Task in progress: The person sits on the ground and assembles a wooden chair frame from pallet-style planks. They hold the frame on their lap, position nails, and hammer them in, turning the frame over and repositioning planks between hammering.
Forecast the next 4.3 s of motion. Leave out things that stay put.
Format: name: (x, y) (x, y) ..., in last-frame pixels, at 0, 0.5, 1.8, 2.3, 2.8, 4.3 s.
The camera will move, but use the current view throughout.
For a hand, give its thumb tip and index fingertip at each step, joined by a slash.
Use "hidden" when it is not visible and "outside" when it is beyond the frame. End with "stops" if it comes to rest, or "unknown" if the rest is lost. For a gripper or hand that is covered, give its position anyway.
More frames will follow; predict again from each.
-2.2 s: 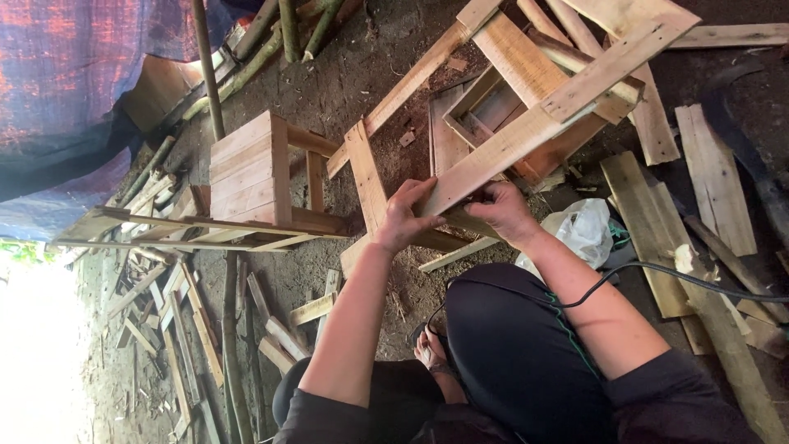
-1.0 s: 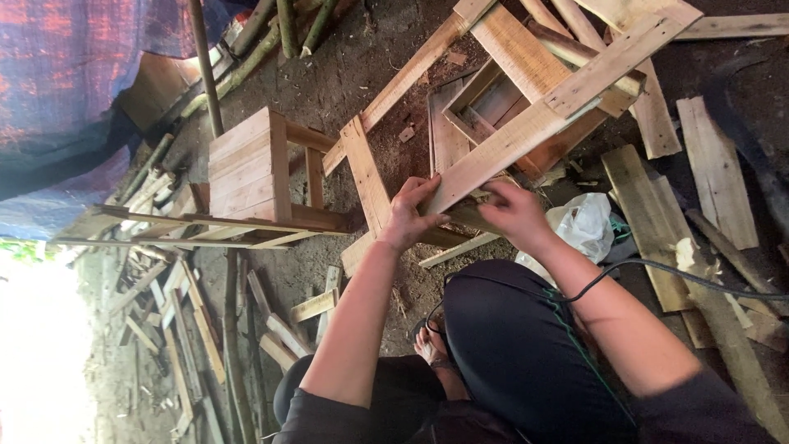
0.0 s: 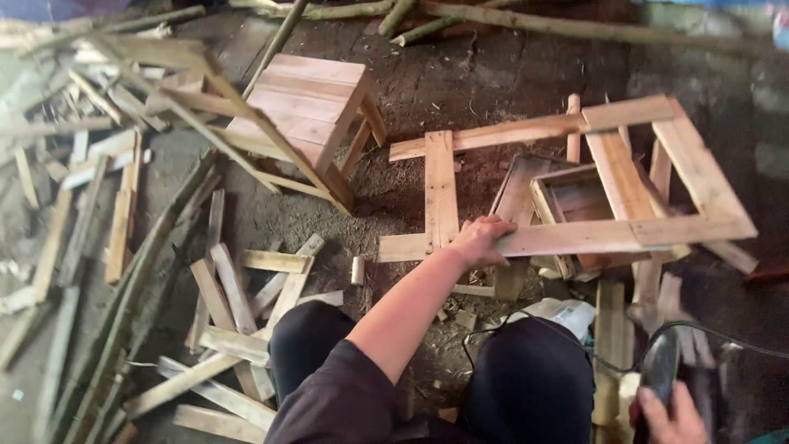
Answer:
wooden chair frame: (561, 216) (548, 209) (580, 216) (583, 219) (589, 218) (581, 221)
claw hammer with dark blue handle: (660, 376) (577, 298) (585, 308) (592, 311) (579, 307) (581, 314)
left hand: (507, 266)/(519, 226) (505, 260)/(517, 225) (505, 258)/(516, 224) (504, 254)/(507, 225) (516, 252)/(516, 229) (514, 252)/(514, 226)
right hand: (642, 399)/(650, 392) (566, 290)/(566, 294) (563, 272)/(566, 286) (571, 280)/(573, 291) (559, 275)/(562, 285) (559, 284)/(565, 292)

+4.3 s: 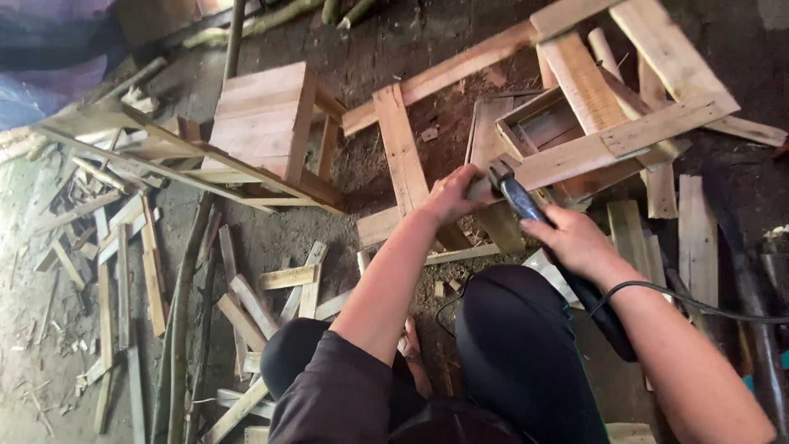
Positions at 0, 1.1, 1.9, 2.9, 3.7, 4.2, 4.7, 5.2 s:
claw hammer with dark blue handle: (557, 250) (609, 366) hidden hidden hidden hidden hidden hidden
left hand: (488, 203)/(483, 176) (449, 193)/(453, 178) (427, 221)/(420, 168) (428, 211)/(440, 178) (451, 196)/(451, 172) (465, 191)/(474, 183) (471, 193)/(480, 184) (484, 197)/(488, 181)
right hand: (525, 226)/(538, 231) (609, 367)/(628, 370) (540, 234)/(531, 221) (555, 271)/(546, 258) (555, 281)/(552, 267) (557, 274)/(554, 267) (539, 221)/(535, 209) (470, 189)/(470, 179)

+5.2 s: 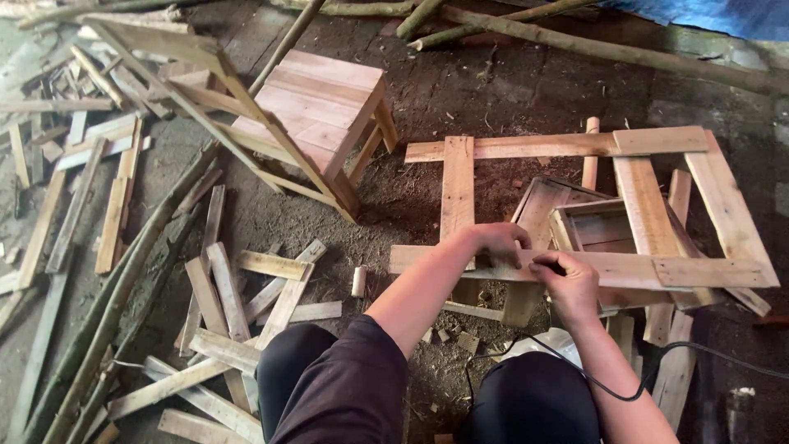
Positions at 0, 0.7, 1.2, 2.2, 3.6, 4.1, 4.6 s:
right hand: (527, 269)/(531, 260) (523, 269)/(524, 260) (521, 273)/(522, 264) (523, 270)/(520, 268) (525, 263)/(525, 254) (568, 280)/(572, 272) outside

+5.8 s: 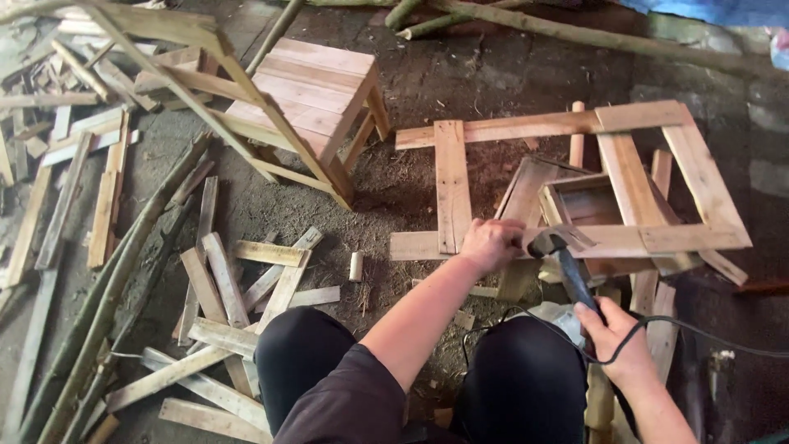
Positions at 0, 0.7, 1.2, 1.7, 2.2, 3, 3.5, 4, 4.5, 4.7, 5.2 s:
claw hammer with dark blue handle: (589, 314) (586, 312) (592, 318) (594, 310) (544, 235) (566, 246) (558, 259) (555, 264) (562, 262) (563, 257) (556, 257)
left hand: (522, 250)/(526, 240) (515, 250)/(520, 242) (516, 252)/(521, 240) (522, 241)/(535, 227) (519, 250)/(511, 236) (519, 248)/(527, 240) (518, 258)/(520, 252) (518, 258)/(518, 252) (517, 252)/(520, 240) stops
right hand: (582, 313)/(583, 313) (572, 302)/(575, 307) (582, 307)/(580, 317) (578, 305)/(584, 309) (523, 233)/(536, 225) (541, 244)/(554, 236) (530, 252)/(539, 232) (531, 256)/(546, 239) (538, 257)/(550, 239) (534, 252)/(548, 238) (525, 248)/(537, 232)

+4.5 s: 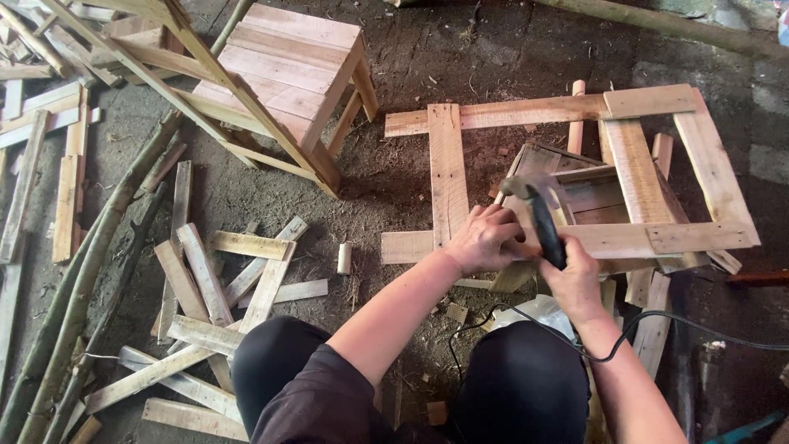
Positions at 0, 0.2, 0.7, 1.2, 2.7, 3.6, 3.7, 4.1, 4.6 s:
claw hammer with dark blue handle: (560, 264) (561, 259) (554, 258) (552, 258) (551, 250) (548, 250) (549, 249) (549, 249) (580, 288)
right hand: (535, 258)/(547, 238) (531, 252)/(545, 237) (521, 249)/(534, 231) (527, 256)/(535, 235) (529, 250)/(534, 239) (522, 249)/(530, 239) (522, 248)/(532, 238) (519, 245)/(538, 238) (570, 273)/(569, 273)

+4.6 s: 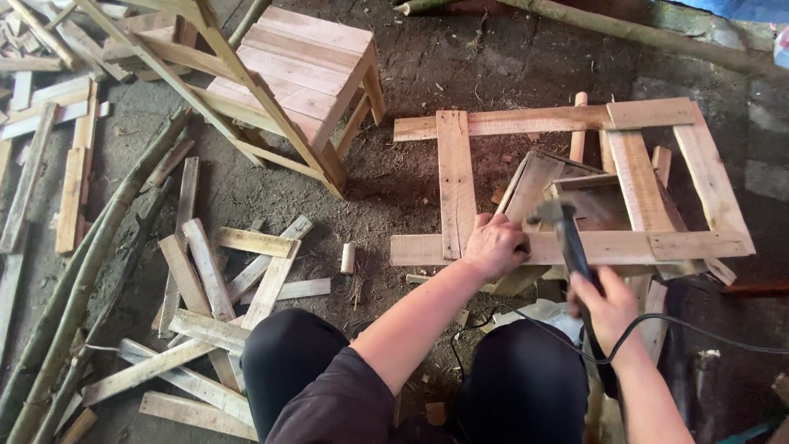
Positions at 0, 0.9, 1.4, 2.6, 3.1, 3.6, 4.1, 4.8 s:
claw hammer with dark blue handle: (584, 294) (588, 322) (588, 321) (590, 321) (592, 319) (593, 317) (611, 333) (589, 327)
left hand: (527, 256)/(523, 251) (529, 260)/(523, 250) (526, 258)/(523, 248) (520, 265)/(522, 249) (518, 263)/(524, 250) (525, 265)/(525, 250) (525, 245)/(547, 241) (521, 255)/(537, 247)
right hand: (575, 279)/(573, 279) (575, 315)/(577, 309) (574, 316)/(578, 310) (578, 320)/(588, 291) (583, 327)/(586, 292) (578, 319)/(589, 292) (596, 339)/(608, 314) (571, 327)/(570, 295)

